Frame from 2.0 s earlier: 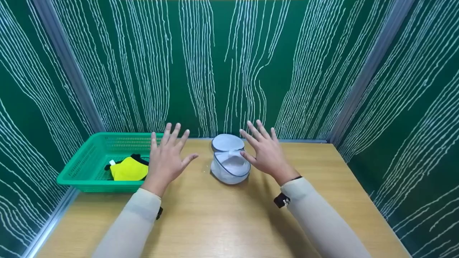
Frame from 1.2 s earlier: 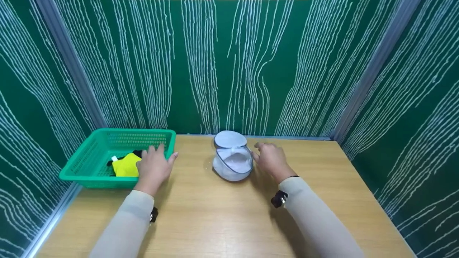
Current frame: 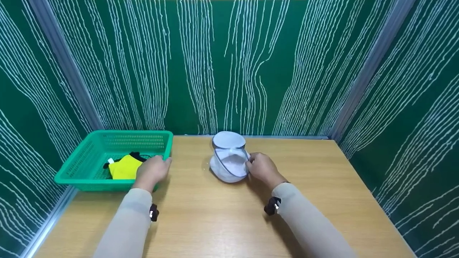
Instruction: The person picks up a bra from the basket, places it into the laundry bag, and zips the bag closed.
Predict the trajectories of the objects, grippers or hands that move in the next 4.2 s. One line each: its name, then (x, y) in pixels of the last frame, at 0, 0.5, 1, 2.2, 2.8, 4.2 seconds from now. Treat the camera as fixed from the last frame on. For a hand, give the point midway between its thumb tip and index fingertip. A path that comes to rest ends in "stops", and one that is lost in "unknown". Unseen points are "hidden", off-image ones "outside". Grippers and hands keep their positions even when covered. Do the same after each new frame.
white mesh laundry bag: (229, 163) (230, 165) (229, 167) (228, 178) stops
left hand: (176, 159) (176, 161) (176, 160) (176, 161) (176, 160) (127, 156)
right hand: (256, 160) (256, 164) (255, 170) (258, 182) (256, 168) (252, 168)

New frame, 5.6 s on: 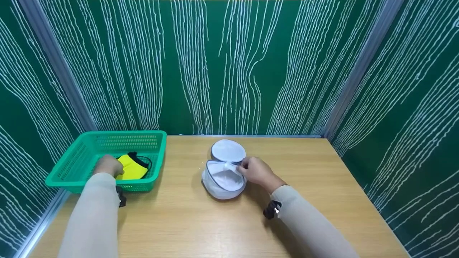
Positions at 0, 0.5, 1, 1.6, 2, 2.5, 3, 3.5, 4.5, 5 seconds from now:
yellow and black bra: hidden hidden (130, 152) (143, 134) (169, 130) (205, 134) (223, 156) (222, 175) (222, 178) (217, 175)

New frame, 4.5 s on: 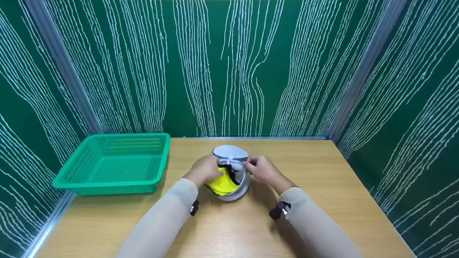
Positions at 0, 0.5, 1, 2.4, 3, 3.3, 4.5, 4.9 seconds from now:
yellow and black bra: (224, 181) (220, 177) (219, 177) (220, 167) (222, 173) stops
left hand: (227, 169) (214, 170) (218, 169) (219, 157) (228, 189) (232, 183) (223, 160) (217, 154)
right hand: (254, 165) (252, 165) (223, 175) (226, 178) (231, 183) (237, 183) (253, 164) (253, 153)

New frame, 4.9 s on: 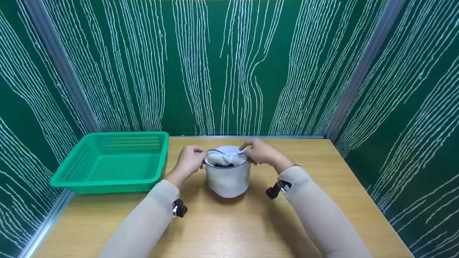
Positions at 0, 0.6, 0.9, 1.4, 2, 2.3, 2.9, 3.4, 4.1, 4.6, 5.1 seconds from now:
right hand: (252, 152) (255, 148) (257, 151) (253, 152) (256, 150) (258, 145) (259, 137) (255, 142) (254, 162) (250, 151) (244, 153)

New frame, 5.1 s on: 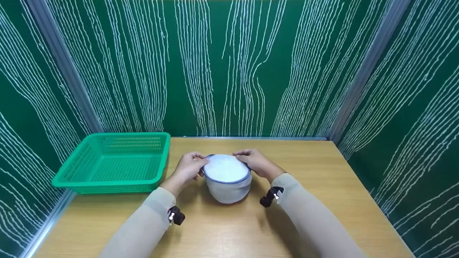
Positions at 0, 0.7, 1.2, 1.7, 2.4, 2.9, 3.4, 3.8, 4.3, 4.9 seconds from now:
left hand: (217, 158) (231, 146) (234, 150) (233, 150) (232, 149) (228, 149) (223, 151) (235, 151) (235, 153) (227, 151)

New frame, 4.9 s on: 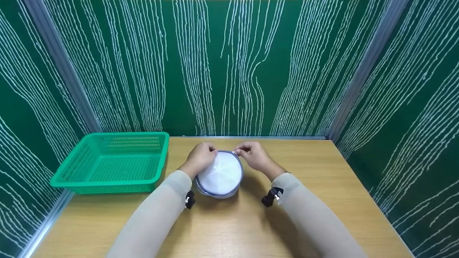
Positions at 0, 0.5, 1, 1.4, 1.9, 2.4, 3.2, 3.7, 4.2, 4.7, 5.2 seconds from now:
left hand: (226, 151) (219, 153) (233, 149) (236, 150) (234, 150) (231, 149) (217, 151) (227, 148) (236, 149) (232, 149) (227, 149)

